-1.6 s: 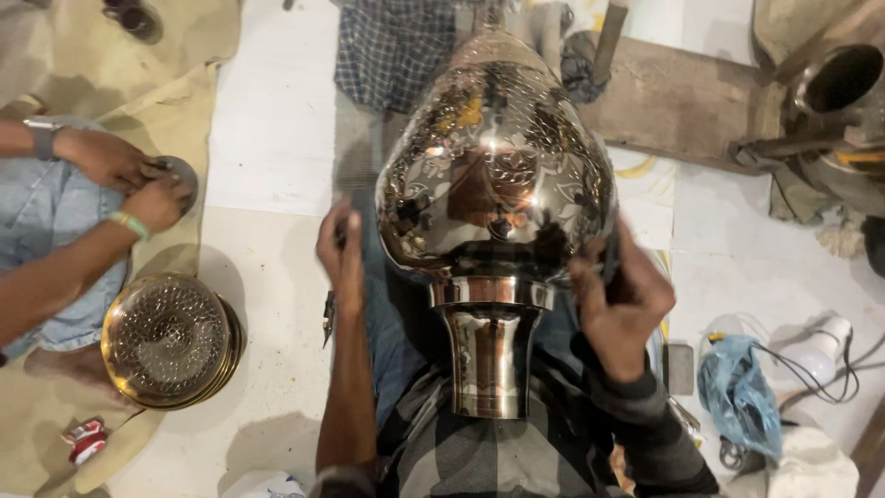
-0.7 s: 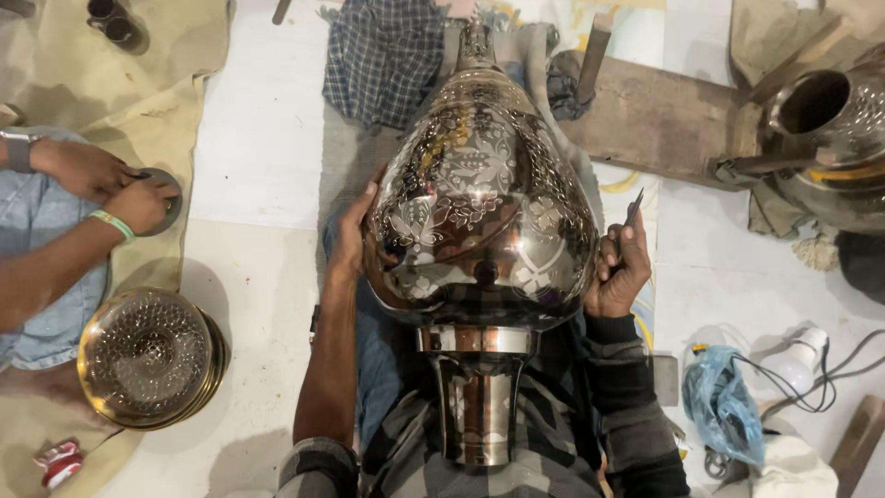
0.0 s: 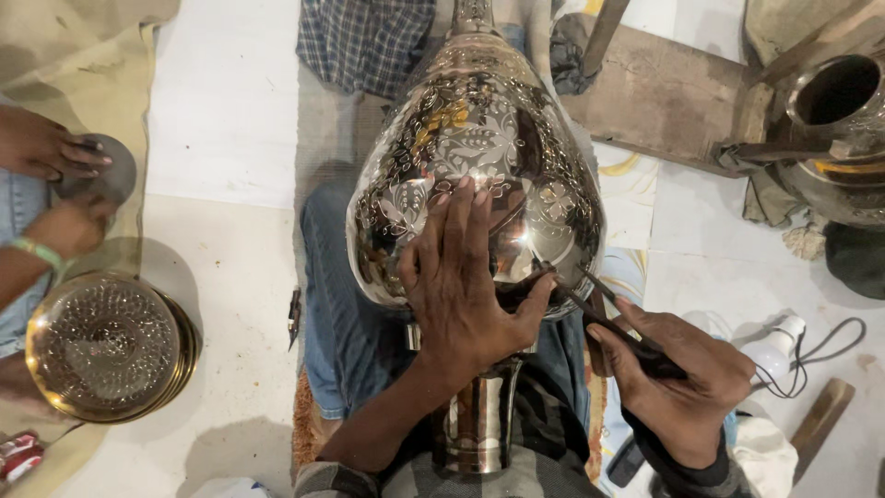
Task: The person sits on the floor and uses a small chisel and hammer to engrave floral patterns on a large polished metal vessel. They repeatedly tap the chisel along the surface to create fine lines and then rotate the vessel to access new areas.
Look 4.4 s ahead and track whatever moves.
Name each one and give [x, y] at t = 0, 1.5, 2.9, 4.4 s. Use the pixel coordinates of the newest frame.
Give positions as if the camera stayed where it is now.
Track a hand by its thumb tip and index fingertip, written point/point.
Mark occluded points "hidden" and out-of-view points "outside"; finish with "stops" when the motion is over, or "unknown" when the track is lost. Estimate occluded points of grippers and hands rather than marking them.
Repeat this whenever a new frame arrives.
large engraved metal vase: [474, 201] [480, 214] [479, 221] [473, 215]
dark metal divider compass: [625, 332] [633, 335] [583, 325] [541, 393]
left hand: [548, 281]/[481, 196] [563, 294]/[495, 218] [554, 312]/[502, 244] [529, 405]/[529, 399]
right hand: [601, 329]/[627, 297] [612, 335]/[626, 295] [605, 358]/[589, 334] [535, 397]/[525, 399]

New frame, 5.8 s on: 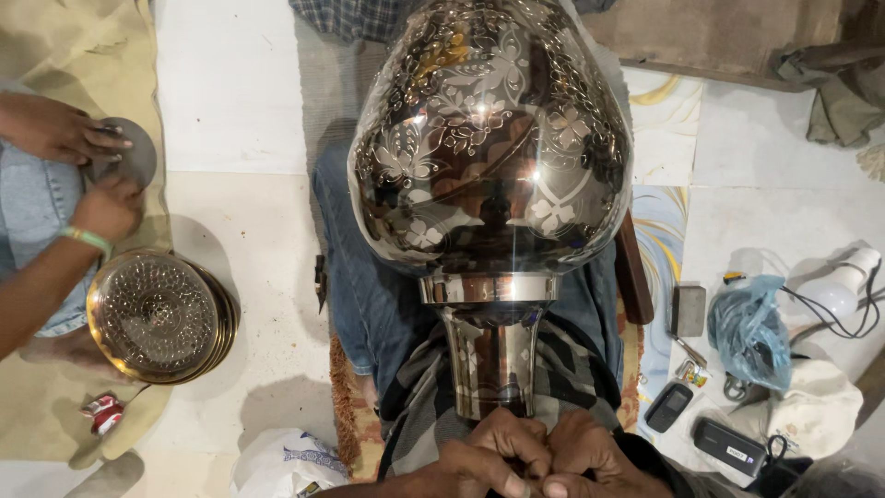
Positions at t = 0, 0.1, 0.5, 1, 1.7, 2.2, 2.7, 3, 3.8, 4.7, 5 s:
dark metal divider compass: hidden hidden [537, 473] [599, 379] [673, 292] [678, 292] [674, 286] [641, 225] [683, 228] [643, 199] [640, 201]
left hand: [524, 473]/[522, 492] [523, 474]/[524, 490] [492, 465]/[514, 488] [568, 373]/[583, 352] [576, 242]/[517, 180] [579, 252]/[535, 185] [581, 247]/[539, 183] [577, 236]/[527, 177] [582, 224]/[523, 158] stops
right hand: [559, 470]/outside [559, 468]/outside [560, 467]/outside [553, 404]/[576, 369] [637, 294]/[673, 239] [648, 302]/[688, 236] [650, 305]/[673, 234] [631, 237]/[618, 207] [803, 246]/[690, 242] [653, 180]/[665, 232] [649, 182]/[658, 231]

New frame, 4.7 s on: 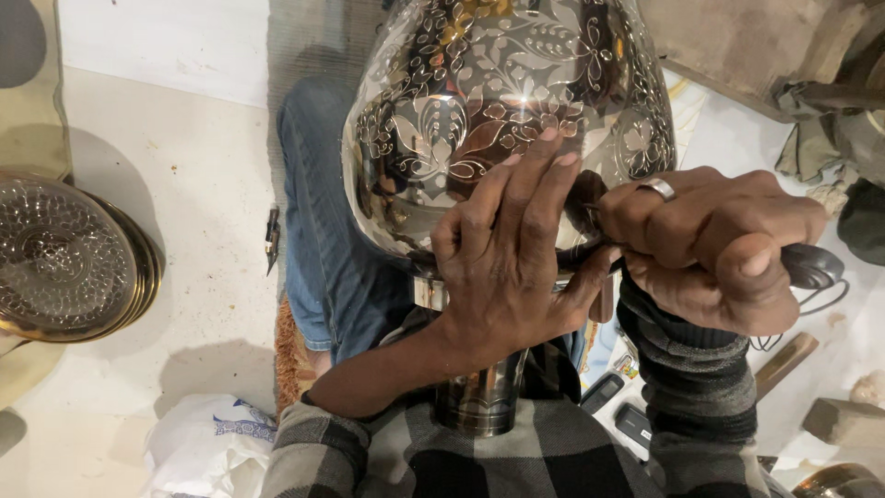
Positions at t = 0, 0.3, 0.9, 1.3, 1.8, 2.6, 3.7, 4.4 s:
large engraved metal vase: [507, 131] [509, 134] [508, 136] [508, 139] [518, 140] [538, 150] [511, 132] [512, 127]
dark metal divider compass: [719, 249] [717, 252] [719, 258] [720, 236] [715, 246] [688, 298] [716, 283] [711, 281]
left hand: [605, 246]/[565, 167] [615, 245]/[567, 163] [608, 249]/[565, 165] [612, 248]/[564, 165] [610, 247]/[556, 168] [560, 311]/[513, 259] [329, 199]/[313, 176] [342, 188]/[336, 174]
right hand: [762, 243]/[720, 283] [757, 245]/[715, 281] [754, 274]/[723, 296] [766, 248]/[737, 264] [746, 274]/[718, 280] [683, 293]/[660, 271] [651, 267]/[680, 244] [709, 310]/[695, 220]

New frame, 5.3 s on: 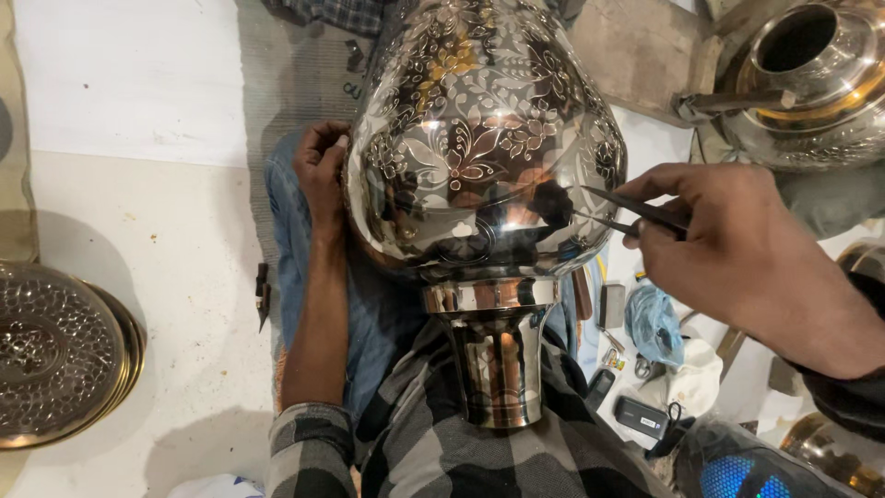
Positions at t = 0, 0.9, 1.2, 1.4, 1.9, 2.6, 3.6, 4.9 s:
large engraved metal vase: [484, 159] [481, 159] [473, 169] [465, 172] [443, 165] [430, 160] [439, 150] [488, 159]
dark metal divider compass: [643, 220] [609, 260] [605, 267] [608, 259] [576, 212] [657, 237] [601, 159] [611, 312]
left hand: [342, 137]/[346, 128] [340, 143]/[344, 132] [337, 144]/[340, 135] [335, 143]/[339, 133] [324, 140]/[333, 126] [318, 131]/[332, 119] [299, 77]/[335, 105] [541, 260]/[484, 183]
right hand: [641, 239]/[634, 209] [620, 292]/[604, 260] [620, 294]/[604, 269] [616, 285]/[612, 252] [619, 211]/[579, 208] [664, 230]/[638, 207] [594, 148]/[615, 120] [585, 306]/[616, 262]

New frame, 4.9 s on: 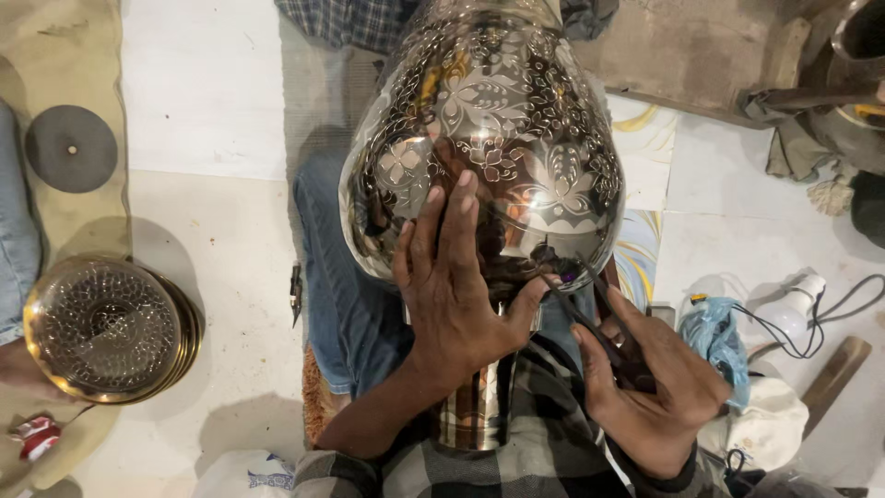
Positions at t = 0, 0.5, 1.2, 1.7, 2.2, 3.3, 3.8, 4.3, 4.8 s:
large engraved metal vase: [483, 173] [475, 178] [461, 177] [459, 183] [457, 177] [472, 185] [481, 190] [486, 203] [478, 190]
dark metal divider compass: [613, 339] [621, 338] [614, 316] [594, 276] [569, 264] [648, 283] [621, 303] [586, 315] [673, 287]
left hand: [541, 277]/[465, 198] [548, 276]/[468, 205] [556, 266]/[478, 207] [558, 285]/[477, 221] [534, 286]/[476, 213] [558, 295]/[471, 219] [553, 293]/[464, 232] [550, 295]/[466, 235] [549, 292]/[469, 224]
right hand: [586, 329]/[620, 285] [589, 332]/[625, 285] [595, 324]/[618, 269] [624, 290]/[592, 260] [604, 304]/[613, 292] [629, 298]/[631, 232] [601, 314]/[626, 267] [581, 330]/[594, 323] [694, 287]/[660, 275]

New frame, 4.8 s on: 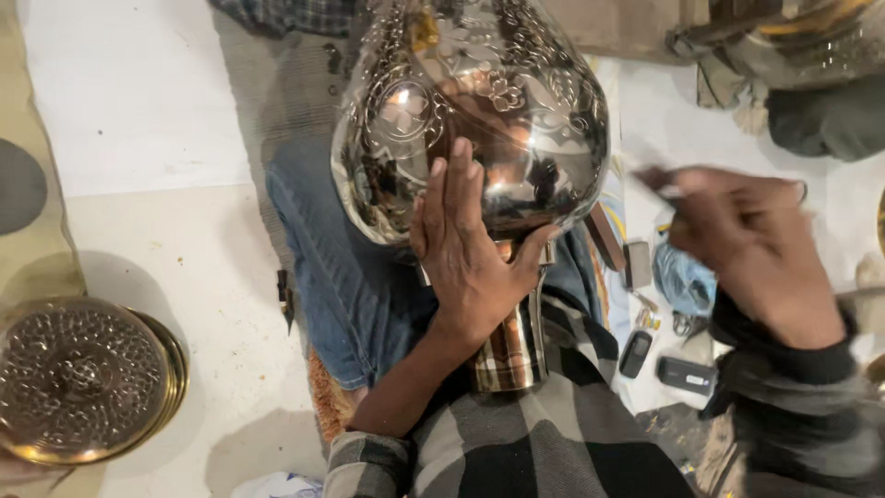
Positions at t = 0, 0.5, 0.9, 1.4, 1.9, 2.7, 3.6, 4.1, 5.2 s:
large engraved metal vase: [470, 131] [454, 126] [443, 134] [440, 126] [436, 127] [477, 111] [449, 116] stops
dark metal divider compass: [664, 187] [640, 101] [626, 97] [610, 104] [582, 133] [614, 205] [624, 192] [630, 186] [633, 186]
left hand: [550, 222]/[471, 161] [327, 154]/[304, 129] [324, 105]/[341, 102] [302, 75]/[329, 78] [304, 36]/[337, 64] [542, 185]/[451, 116] [544, 181]/[464, 126] stops
right hand: [685, 178]/[647, 183] [683, 80]/[624, 60] [666, 87]/[624, 52] [650, 87]/[595, 62] [619, 111]/[577, 90] [590, 213]/[619, 160] [601, 203]/[604, 146] stops

